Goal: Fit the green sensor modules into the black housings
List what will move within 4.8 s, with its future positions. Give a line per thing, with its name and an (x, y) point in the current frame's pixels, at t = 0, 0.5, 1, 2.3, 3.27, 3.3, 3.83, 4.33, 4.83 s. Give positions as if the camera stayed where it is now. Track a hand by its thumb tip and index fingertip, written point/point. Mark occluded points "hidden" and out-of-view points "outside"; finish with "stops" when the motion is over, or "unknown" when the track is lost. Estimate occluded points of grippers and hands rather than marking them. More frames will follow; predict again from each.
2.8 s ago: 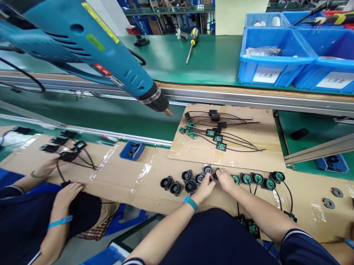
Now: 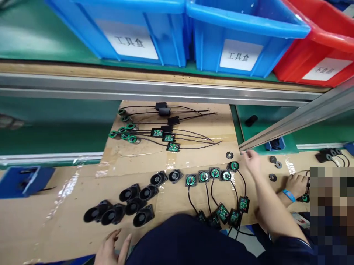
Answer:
black square housing: (143, 216) (143, 216) (142, 208) (130, 214) (135, 220) (135, 220) (125, 223) (131, 222) hidden
green sensor module with cable: hidden hidden hidden (126, 173) (128, 222) (128, 222) (121, 224) (128, 224) hidden
left hand: (132, 236)/(124, 230) (146, 226)/(139, 217) (142, 214)/(135, 206) (131, 219)/(119, 213) (135, 224)/(128, 214) (135, 225)/(128, 214) (123, 253)/(103, 247) outside outside/(44, 249)

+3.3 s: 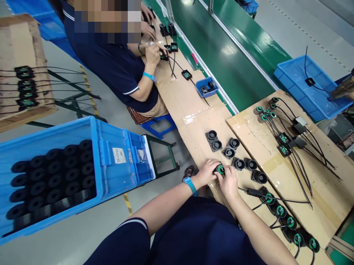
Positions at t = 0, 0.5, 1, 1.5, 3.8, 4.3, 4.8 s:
black square housing: (217, 170) (216, 166) (219, 170) (287, 144) (215, 110) stops
green sensor module with cable: (220, 169) (219, 167) (222, 172) (332, 162) (216, 107) stops
green sensor module with cable: hidden hidden hidden hidden (247, 132) (243, 155) (237, 192)
left hand: (217, 174)/(222, 165) (202, 180)/(203, 165) (189, 178)/(190, 170) (250, 197)/(249, 161) unknown
right hand: (218, 172)/(221, 163) (215, 172)/(216, 164) (217, 173)/(217, 167) (275, 163)/(324, 136) (245, 136)/(247, 129) unknown

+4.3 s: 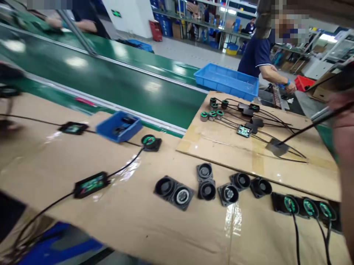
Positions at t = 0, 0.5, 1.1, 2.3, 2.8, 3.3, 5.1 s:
black square housing: (182, 197) (182, 197) (185, 203) (193, 227) (194, 230) (192, 239) outside
green sensor module with cable: (226, 179) (263, 261) (227, 224) (197, 227) (199, 226) (201, 229) outside

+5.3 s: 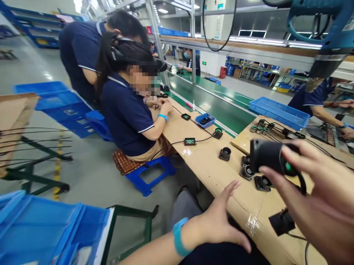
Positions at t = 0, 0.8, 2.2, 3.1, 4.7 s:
black square housing: (225, 154) (225, 154) (224, 167) (225, 175) (218, 158)
green sensor module with cable: hidden hidden (277, 178) (228, 173) (221, 158)
left hand: (253, 259)/(237, 182) (188, 144)/(186, 144) (229, 171)/(224, 160) (223, 175)/(228, 168) (199, 211)/(197, 204)

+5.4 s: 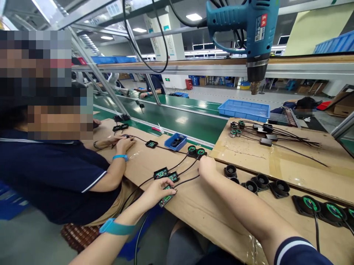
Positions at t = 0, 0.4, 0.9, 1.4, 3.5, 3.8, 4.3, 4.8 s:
black square housing: (233, 184) (233, 184) (233, 184) (232, 186) (204, 171) (217, 135) (188, 146) (191, 149)
green sensor module with cable: hidden hidden (237, 130) (350, 146) (210, 169) (223, 132) (201, 142) (191, 146)
left hand: (176, 189)/(172, 186) (199, 191)/(199, 180) (204, 192)/(202, 180) (238, 192)/(232, 179) unknown
right hand: (202, 165)/(203, 163) (226, 136)/(225, 132) (238, 133)/(238, 126) (326, 179)/(339, 150) (206, 181)/(213, 177) (215, 138)/(223, 137) (188, 143)/(193, 141) (223, 128)/(228, 128)

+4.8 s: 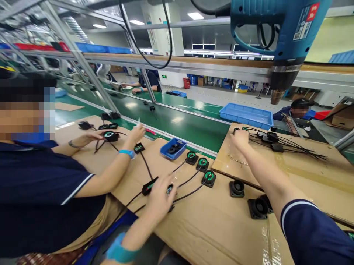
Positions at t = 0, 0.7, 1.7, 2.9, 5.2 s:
black square housing: (237, 188) (229, 201) (209, 220) (209, 217) (196, 160)
green sensor module with cable: (236, 132) (244, 144) (212, 211) (211, 210) (196, 156)
black square housing: (258, 208) (258, 208) (258, 208) (258, 208) (241, 202)
left hand: (178, 188)/(177, 177) (234, 208)/(233, 193) (213, 235)/(211, 212) (205, 230)/(207, 208) (247, 209)/(245, 195)
right hand: (229, 137)/(234, 137) (248, 153)/(248, 142) (213, 234)/(208, 219) (208, 229)/(207, 216) (348, 186)/(352, 186)

